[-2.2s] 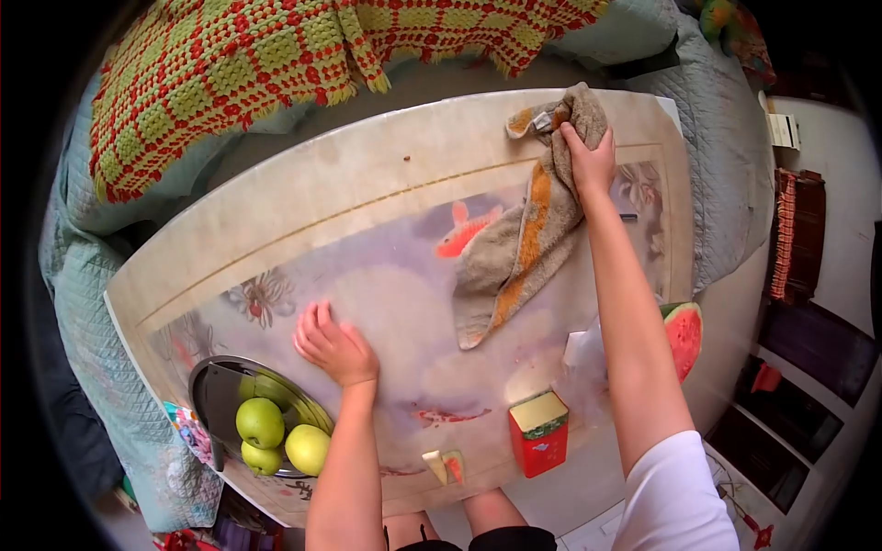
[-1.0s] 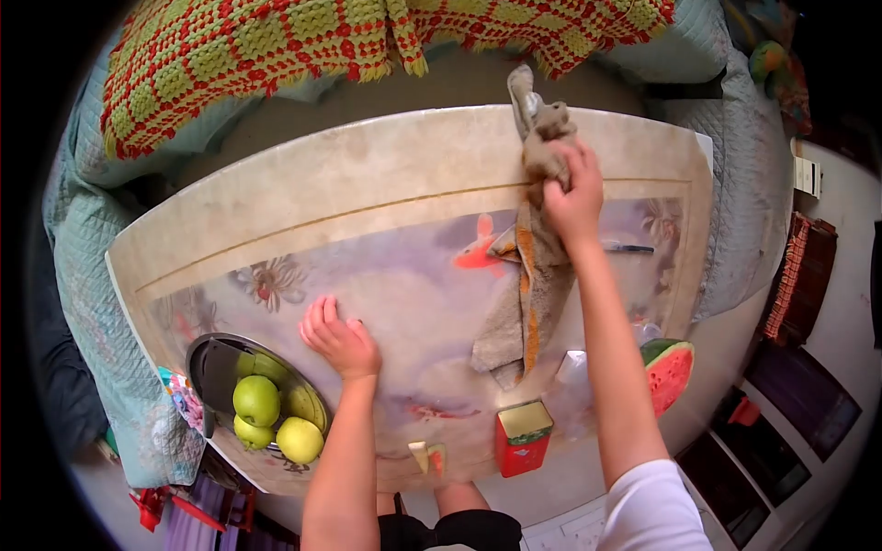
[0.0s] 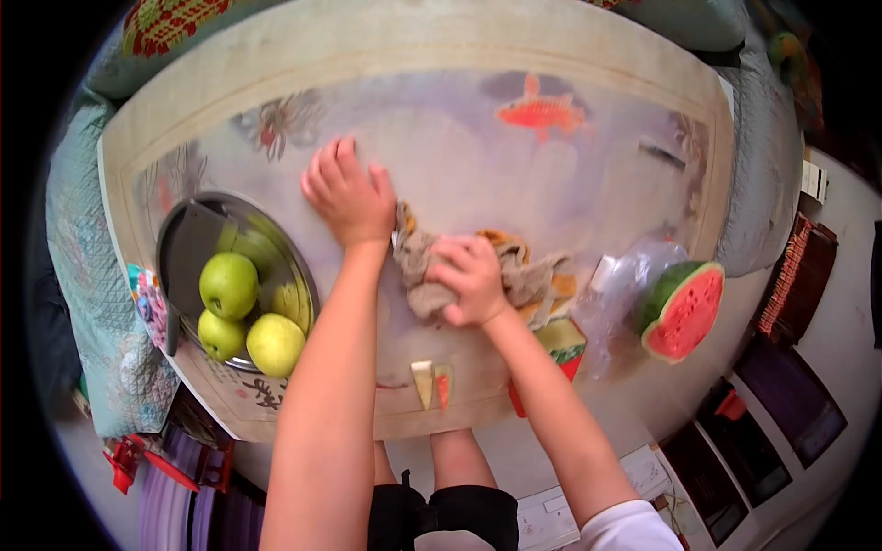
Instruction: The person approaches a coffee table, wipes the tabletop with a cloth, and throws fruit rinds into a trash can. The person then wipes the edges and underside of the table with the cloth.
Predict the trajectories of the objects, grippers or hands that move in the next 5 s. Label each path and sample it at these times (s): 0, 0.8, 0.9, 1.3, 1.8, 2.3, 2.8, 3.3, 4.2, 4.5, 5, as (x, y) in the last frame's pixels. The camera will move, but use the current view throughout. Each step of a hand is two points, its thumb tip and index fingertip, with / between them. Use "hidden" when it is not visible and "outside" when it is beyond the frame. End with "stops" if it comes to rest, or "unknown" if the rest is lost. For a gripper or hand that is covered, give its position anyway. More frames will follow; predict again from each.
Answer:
brown cloth with orange trim: (482, 273) (431, 452) (441, 476) outside outside outside (483, 550) (390, 467) (381, 390) (376, 389) (372, 408)
red tin box: (558, 358) (558, 358) (558, 358) (558, 358) (558, 358) (558, 358) (558, 358) (538, 355) (392, 281) (255, 123) (252, 155)
left hand: (372, 166)/(351, 139) (368, 454)/(364, 437) (394, 483)/(381, 451) (396, 540)/(378, 547) outside outside (489, 546)/(482, 525) (367, 494)/(365, 470) (357, 410)/(340, 393) (354, 407)/(337, 391) (362, 417)/(346, 397)
right hand: (445, 299)/(435, 276) (470, 479)/(465, 479) (484, 503)/(485, 514) outside outside (664, 542)/(675, 539) outside (525, 395)/(594, 364) (380, 303)/(315, 294) (261, 128)/(221, 148) (397, 336)/(387, 324)

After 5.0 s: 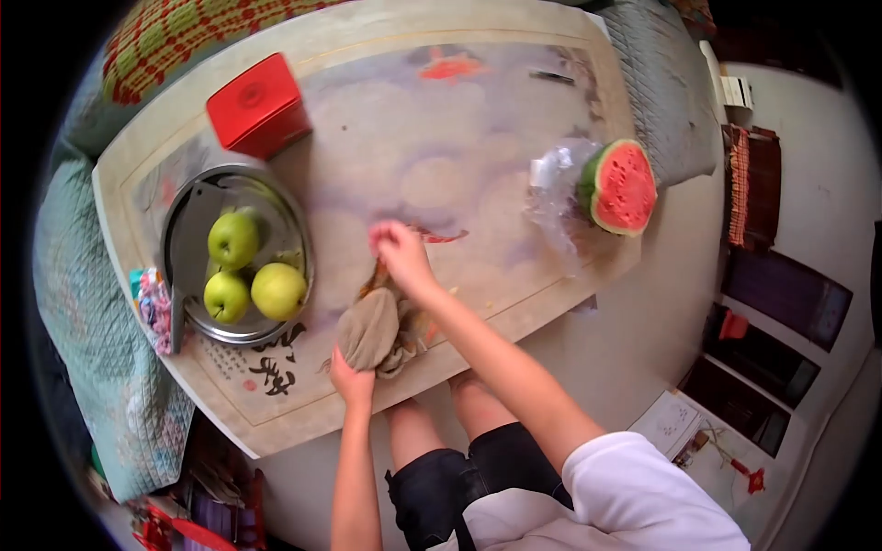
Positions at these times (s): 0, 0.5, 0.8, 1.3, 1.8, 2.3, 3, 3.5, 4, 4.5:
brown cloth with orange trim: (375, 328) (446, 424) (492, 420) (548, 435) (684, 485) (658, 485) (661, 432) (672, 384) (753, 423) (764, 414)
left hand: (369, 352)/(349, 334) (439, 472)/(431, 473) (473, 483)/(428, 467) (540, 524)/(437, 528) outside (618, 550)/outside (577, 402)/(560, 401) (663, 401)/(660, 374) (749, 431)/(747, 412) (736, 465)/(732, 423)
right hand: (381, 237)/(371, 234) (463, 385)/(463, 355) (538, 390)/(546, 387) (594, 375)/(603, 351) (692, 431)/(693, 418) (692, 463)/(688, 457) (733, 480)/(731, 480) (734, 393)/(718, 363) (787, 407)/(782, 395) (779, 418)/(798, 380)

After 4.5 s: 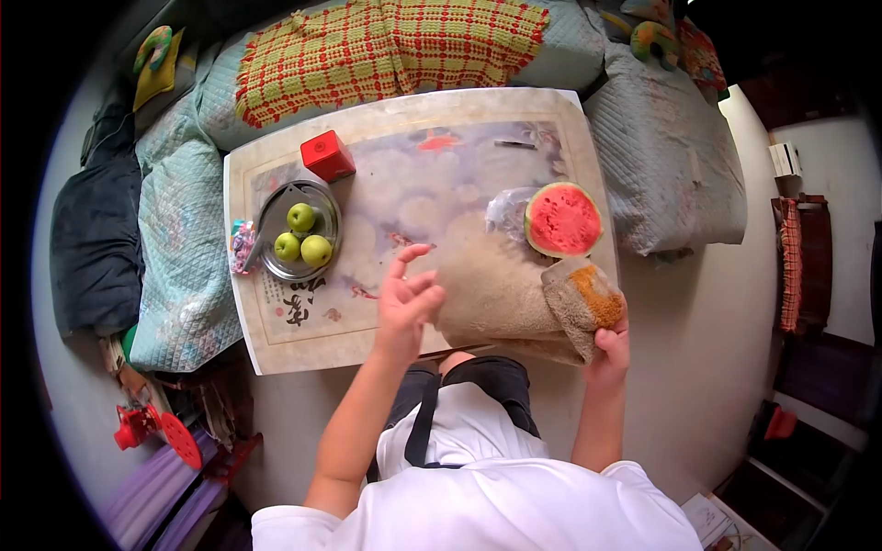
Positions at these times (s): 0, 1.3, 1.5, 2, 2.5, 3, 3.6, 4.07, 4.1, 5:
brown cloth with orange trim: (524, 300) (456, 362) (482, 375) (472, 313) (457, 7) (439, 164) (435, 163) (430, 173) (431, 173) (428, 149)
left hand: (443, 300)/(419, 248) (422, 384)/(421, 346) (376, 399)/(366, 336) (233, 268)/(272, 206) unknown
right hand: (587, 336)/(603, 287) (497, 417)/(487, 419) (579, 380)/(576, 371) (678, 257)/(642, 241) (701, 20)/(669, 0) (574, 208)/(571, 207) (512, 149)/(512, 149) (477, 116)/(479, 118) (475, 116)/(477, 118) (507, 143)/(508, 138)

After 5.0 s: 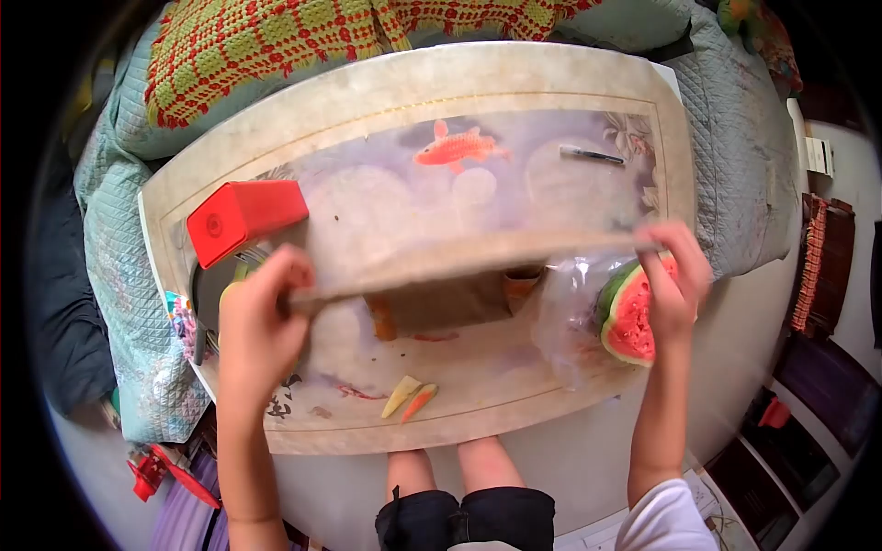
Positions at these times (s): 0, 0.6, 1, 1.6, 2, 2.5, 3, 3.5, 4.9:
brown cloth with orange trim: (455, 275) (483, 490) (489, 501) (519, 436) (529, 292) (487, 282) (479, 230) (468, 222) (467, 231)
left hand: (297, 303)/(298, 282) outside (308, 538)/(292, 543) (301, 495)/(309, 493) (194, 348)/(195, 322) (337, 388)/(349, 378) (376, 203)/(386, 197) (404, 187)/(391, 171) (374, 216)/(368, 208)
right hand: (643, 247)/(648, 236) (671, 539)/(689, 525) (668, 541)/(683, 530) (704, 503)/(717, 496) (777, 335)/(780, 325) (635, 375)/(632, 366) (597, 219)/(598, 204) (550, 201)/(576, 188) (569, 231)/(562, 217)

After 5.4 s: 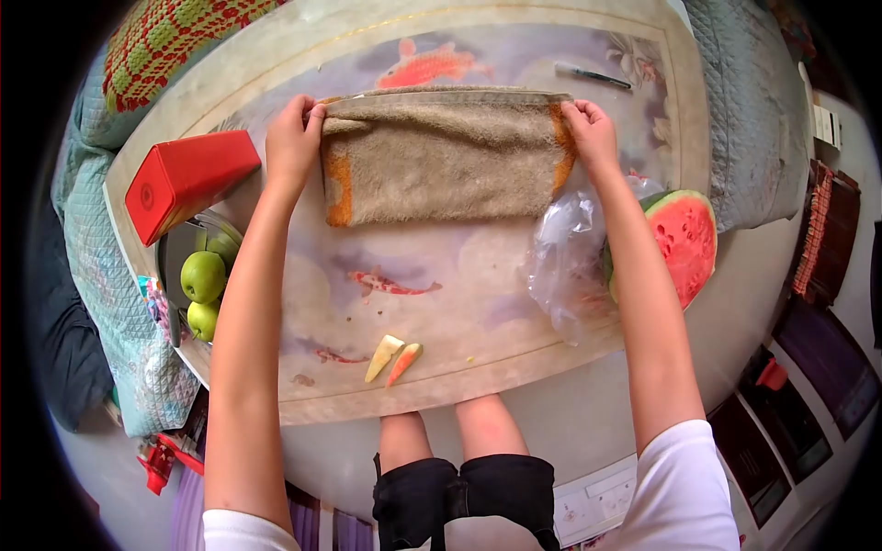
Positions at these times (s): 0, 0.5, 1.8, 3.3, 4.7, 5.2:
brown cloth with orange trim: (444, 156) (443, 155) (443, 181) (426, 159) (424, 155) (429, 169)
left hand: (322, 102)/(316, 106) (337, 122)/(329, 109) (238, 223)/(252, 205) (412, 253)/(385, 241) (427, 249)/(426, 250) (407, 256)/(402, 247)
right hand: (563, 105)/(563, 104) (558, 109)/(567, 100) (641, 260)/(631, 228) (487, 249)/(496, 230) (533, 221)/(544, 192) (538, 254)/(537, 224)

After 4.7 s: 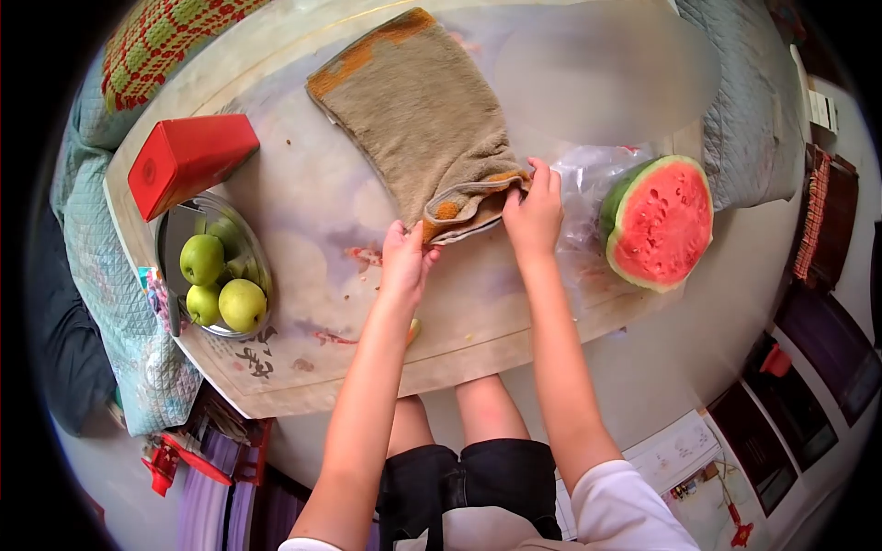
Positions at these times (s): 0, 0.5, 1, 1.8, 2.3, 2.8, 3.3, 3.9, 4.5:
brown cloth with orange trim: (416, 127) (422, 141) (426, 149) (389, 94) (390, 166) (342, 49) (351, 272) (355, 311) (302, 129)
left hand: (421, 218)/(421, 221) (403, 229)/(398, 220) (410, 246)/(414, 240) (361, 157)/(375, 109) (327, 166)/(358, 123) (302, 94)/(301, 61) (321, 294)/(319, 252) (334, 317)/(327, 285) (268, 173)/(270, 140)
right hand: (525, 188)/(535, 159) (533, 221)/(530, 191) (533, 231)/(522, 199) (430, 147)/(393, 96) (420, 168)/(412, 128) (365, 84)/(335, 46) (396, 277)/(358, 250) (375, 311)/(334, 290) (315, 166)/(289, 126)

